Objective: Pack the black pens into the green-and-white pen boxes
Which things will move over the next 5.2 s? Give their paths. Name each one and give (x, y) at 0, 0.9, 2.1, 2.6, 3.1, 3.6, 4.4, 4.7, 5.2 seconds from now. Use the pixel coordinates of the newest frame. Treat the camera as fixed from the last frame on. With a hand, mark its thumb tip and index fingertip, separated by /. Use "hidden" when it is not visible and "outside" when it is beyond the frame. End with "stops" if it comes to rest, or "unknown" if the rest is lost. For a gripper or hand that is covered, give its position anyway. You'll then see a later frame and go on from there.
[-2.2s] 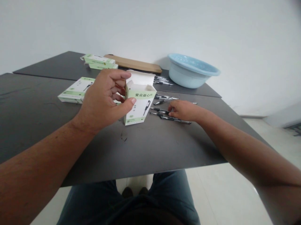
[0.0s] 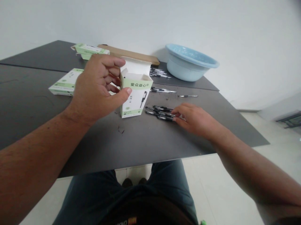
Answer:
bunch of black pens: (166, 116) (160, 117) (157, 119) (158, 122) (227, 67) (227, 12) (146, 66) (139, 77) hidden
left hand: (127, 93)/(123, 65) (128, 94)/(125, 66) (131, 96)/(125, 65) (133, 96)/(126, 66) (135, 95)/(125, 67) (132, 95)/(127, 67) stops
right hand: (175, 117)/(171, 114) (166, 122)/(164, 117) (161, 123)/(158, 118) (163, 124)/(161, 122) (214, 77)/(211, 67) (192, 23)/outside (144, 73)/(143, 70) (164, 65)/(159, 55) (167, 117)/(163, 115)

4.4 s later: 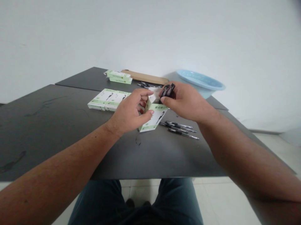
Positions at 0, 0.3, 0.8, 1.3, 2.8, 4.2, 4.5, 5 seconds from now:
bunch of black pens: (166, 93) (159, 100) hidden hidden hidden hidden hidden hidden
bunch of black pens: (178, 126) (178, 126) (171, 126) (164, 126) (200, 65) (163, 99) stops
bunch of black pens: hidden hidden hidden hidden (179, 119) (172, 122) (175, 122) (216, 65)
right hand: (164, 98)/(162, 95) (180, 93)/(175, 85) (178, 133)/(174, 130) (167, 128)/(166, 125) (199, 66)/(195, 61) (177, 125)/(171, 121) (179, 124)/(176, 123) (202, 72)/(199, 65)

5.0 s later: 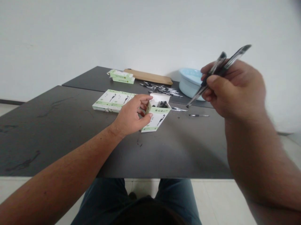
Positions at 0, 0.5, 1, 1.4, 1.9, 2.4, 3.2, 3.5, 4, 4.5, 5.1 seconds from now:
bunch of black pens: (219, 72) (189, 83) (177, 89) (164, 95) (161, 102) hidden hidden hidden hidden hidden hidden
left hand: (151, 117)/(152, 99) (151, 116)/(153, 99) (151, 116)/(152, 99) (151, 116)/(152, 98) (150, 116)/(153, 98) (148, 116)/(155, 98) (148, 117)/(156, 102) (148, 117)/(155, 103) (148, 116)/(155, 104) (147, 115)/(155, 106) (153, 112)/(146, 92)
right hand: (204, 79)/(201, 72) (177, 89)/(175, 85) (171, 89)/(172, 77) (166, 99)/(164, 88) (167, 105)/(161, 95) (162, 112)/(157, 102) (162, 116)/(159, 103) (165, 115)/(160, 105) (161, 118)/(158, 107) (166, 116)/(170, 97) (162, 111)/(169, 98)

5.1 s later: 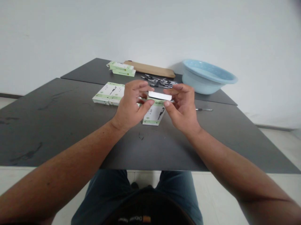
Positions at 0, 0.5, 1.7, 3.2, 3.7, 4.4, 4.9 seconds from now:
green-and-white pen box: (156, 109) (155, 111) (155, 111) (147, 98) (144, 98) (139, 98) (139, 98)
left hand: (154, 104)/(147, 83) (153, 100)/(154, 96) (155, 105)/(156, 101) (159, 117)/(161, 119) (157, 117)/(159, 118) (153, 124)/(153, 125) (155, 131)/(153, 131)
right hand: (164, 103)/(172, 90) (162, 101)/(163, 97) (163, 106)/(160, 101) (150, 112)/(148, 102) unknown

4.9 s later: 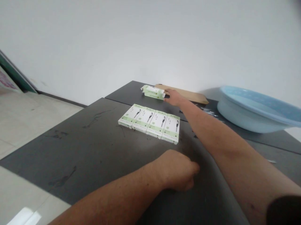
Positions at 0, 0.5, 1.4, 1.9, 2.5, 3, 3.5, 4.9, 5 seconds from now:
green-and-white pen box: (153, 90) (149, 91) (156, 86) (221, 126) outside outside (199, 151) (188, 142) (188, 143)
green-and-white pen box: (154, 96) (150, 96) (154, 91) (213, 133) outside outside stops
bunch of black pens: hidden hidden hidden hidden (219, 144) (219, 144) (219, 144) (207, 141) (209, 150)
left hand: (191, 179)/(187, 177) (193, 184)/(187, 180) (187, 172)/(185, 172) (185, 161)/(185, 163) (184, 158)/(184, 159) (186, 157)/(185, 158) (208, 152)/(199, 134) (193, 139)/(189, 128) (192, 138)/(188, 131)
right hand: (164, 100)/(165, 90) (154, 99)/(156, 89) (160, 98)/(163, 86) (223, 148)/(224, 120) outside outside (191, 185)/(202, 145) (212, 146)/(210, 141) (214, 154)/(212, 151)

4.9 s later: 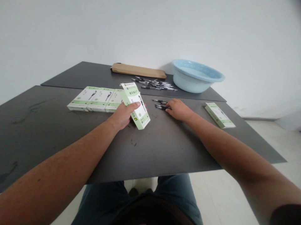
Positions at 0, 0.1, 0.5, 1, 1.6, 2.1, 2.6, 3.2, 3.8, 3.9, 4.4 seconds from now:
bunch of black pens: (162, 108) (163, 113) (168, 124) (168, 124) (168, 124) (168, 124) (168, 124) (164, 123) (161, 125) (161, 125) (161, 128)
black pen: (160, 101) (160, 101) (164, 102) (162, 112) (163, 112) (163, 112) (163, 112) (161, 119) (158, 118) stops
bunch of black pens: hidden hidden hidden (158, 86) (156, 87) (158, 92) (163, 112) (164, 116) stops
left hand: (142, 104)/(142, 99) (142, 104)/(142, 101) (141, 104)/(142, 100) (142, 104)/(143, 103) (142, 104)/(143, 103) (142, 104)/(143, 103) (142, 104)/(143, 100) (144, 107)/(145, 100) (143, 106)/(144, 101) (143, 106)/(144, 100) (145, 110)/(144, 102)
right hand: (167, 110)/(166, 108) (167, 116)/(167, 114) (168, 105)/(166, 99) (167, 115)/(165, 113) (162, 92)/(163, 88) (167, 97)/(166, 96) (167, 113)/(165, 107) (171, 124)/(167, 115) (165, 128)/(162, 123) (165, 128)/(162, 124) (165, 129)/(163, 127)

